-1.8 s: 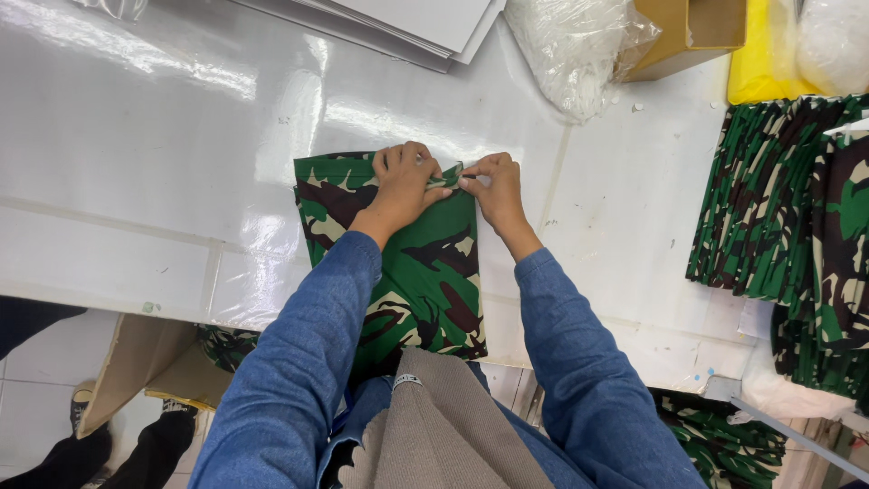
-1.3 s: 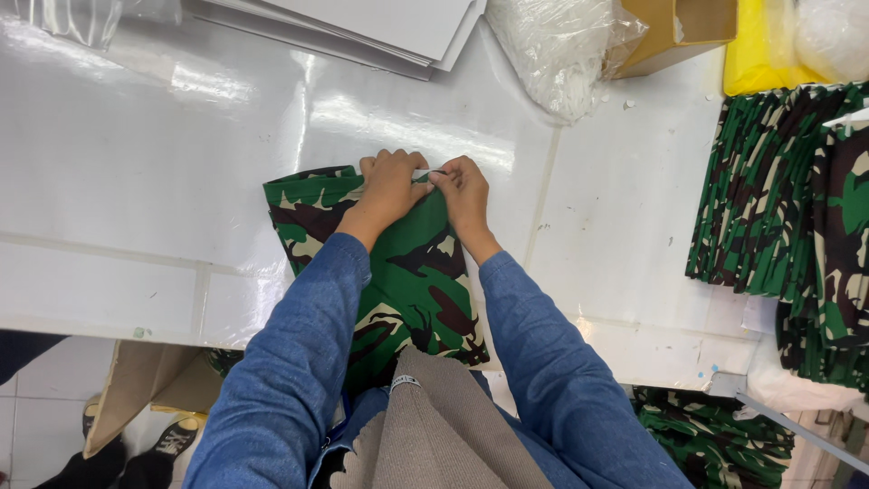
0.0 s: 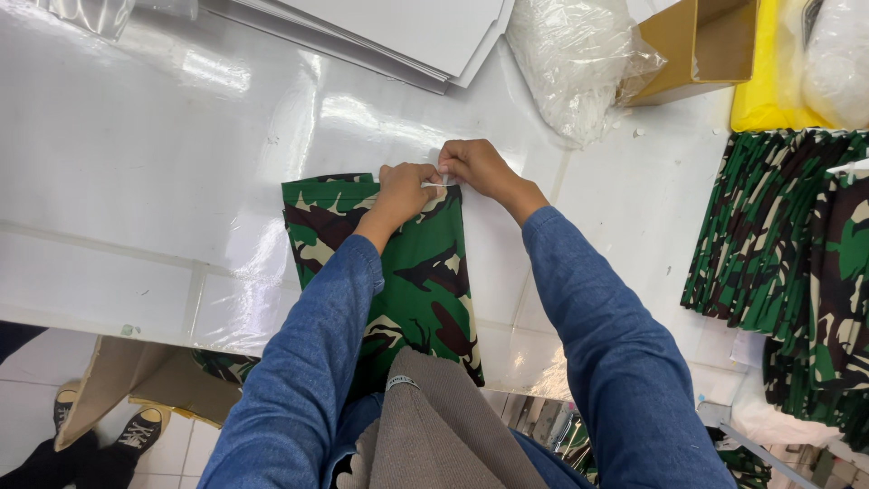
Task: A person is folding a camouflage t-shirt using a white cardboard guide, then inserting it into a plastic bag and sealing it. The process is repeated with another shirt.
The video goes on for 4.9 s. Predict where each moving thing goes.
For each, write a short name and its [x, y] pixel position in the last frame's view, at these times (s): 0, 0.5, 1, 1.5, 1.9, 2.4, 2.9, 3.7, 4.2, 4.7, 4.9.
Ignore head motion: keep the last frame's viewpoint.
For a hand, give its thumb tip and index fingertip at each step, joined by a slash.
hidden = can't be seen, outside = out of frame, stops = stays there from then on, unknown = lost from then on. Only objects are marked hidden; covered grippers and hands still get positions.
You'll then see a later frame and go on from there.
small clear plastic clip: hidden hidden hidden hidden hidden hidden hidden [599, 137] [336, 178] [320, 196] [325, 178]
left hand: [443, 197]/[443, 191] [442, 195]/[442, 189] [313, 229]/[272, 216] [288, 223]/[291, 217] [310, 221]/[309, 220] [299, 209]/[289, 217] [300, 212]/[297, 203] [325, 209]/[323, 204] [324, 205]/[322, 198] [323, 204]/[324, 203] [325, 186]/[327, 182]
right hand: [435, 173]/[439, 176] [450, 203]/[446, 186] [377, 225]/[377, 190] [370, 218]/[366, 194] [370, 199]/[381, 205] [382, 186]/[393, 187] [604, 129]/[611, 134] [606, 138]/[616, 136] [336, 171]/[333, 165] [322, 187]/[322, 188] [342, 206]/[335, 185]

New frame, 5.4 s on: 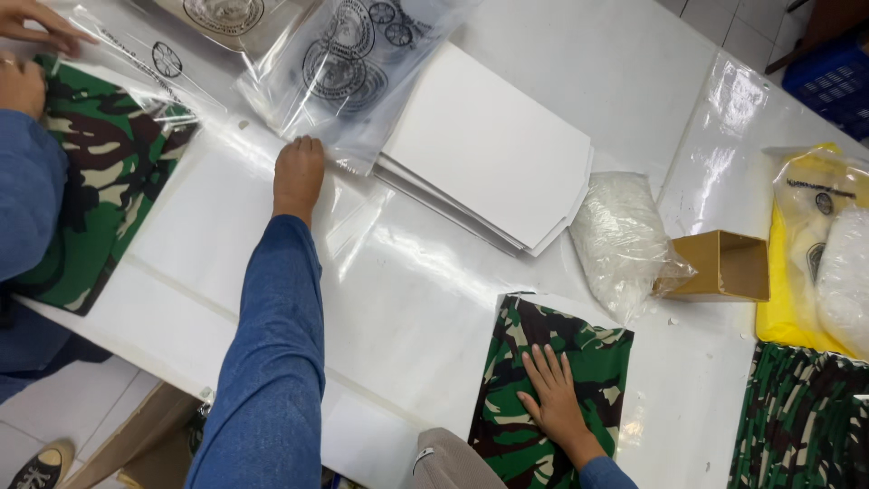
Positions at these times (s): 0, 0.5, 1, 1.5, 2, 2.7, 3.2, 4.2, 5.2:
folded camouflage t-shirt with white cardboard insert: [550, 394] [550, 394] [550, 394] [550, 394] [550, 394] [550, 394] [550, 394] [564, 471] [467, 425]
clear plastic bag with printed logos: [356, 71] [356, 74] [358, 67] [363, 67] [364, 77] [392, 66] [328, 330] [318, 301] [305, 287]
left hand: [307, 159]/[318, 158] [348, 148]/[340, 152] [346, 121]/[356, 118] [407, 160]/[382, 136] [391, 134]/[395, 144] [466, 155]/[465, 153] unknown
right hand: [518, 397]/[524, 361] [509, 377]/[516, 344] [512, 361]/[520, 329] [505, 359]/[512, 328] [507, 358]/[511, 328] [494, 257]/[585, 194] [462, 332]/[464, 337] [616, 439]/[617, 425] outside/[393, 455]

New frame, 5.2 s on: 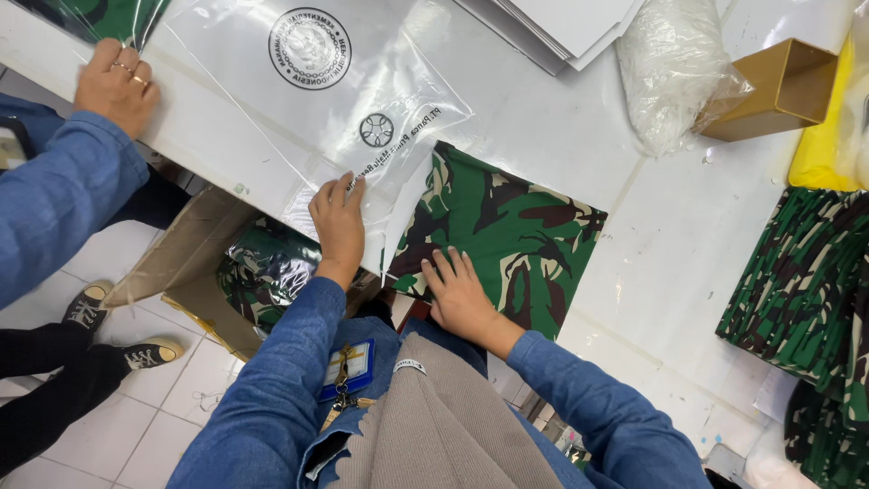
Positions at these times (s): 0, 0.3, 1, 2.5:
folded camouflage t-shirt with white cardboard insert: [496, 242] [493, 243] [480, 247] [483, 191]
clear plastic bag with printed logos: [333, 95] [334, 96] [332, 94] [313, 94]
left hand: [353, 206]/[362, 189] [356, 205]/[365, 188] [368, 188]/[369, 169] [353, 216]/[342, 188]
right hand: [443, 303]/[423, 266] [428, 233]/[425, 202] [455, 181]/[472, 170] [418, 244]/[401, 224]

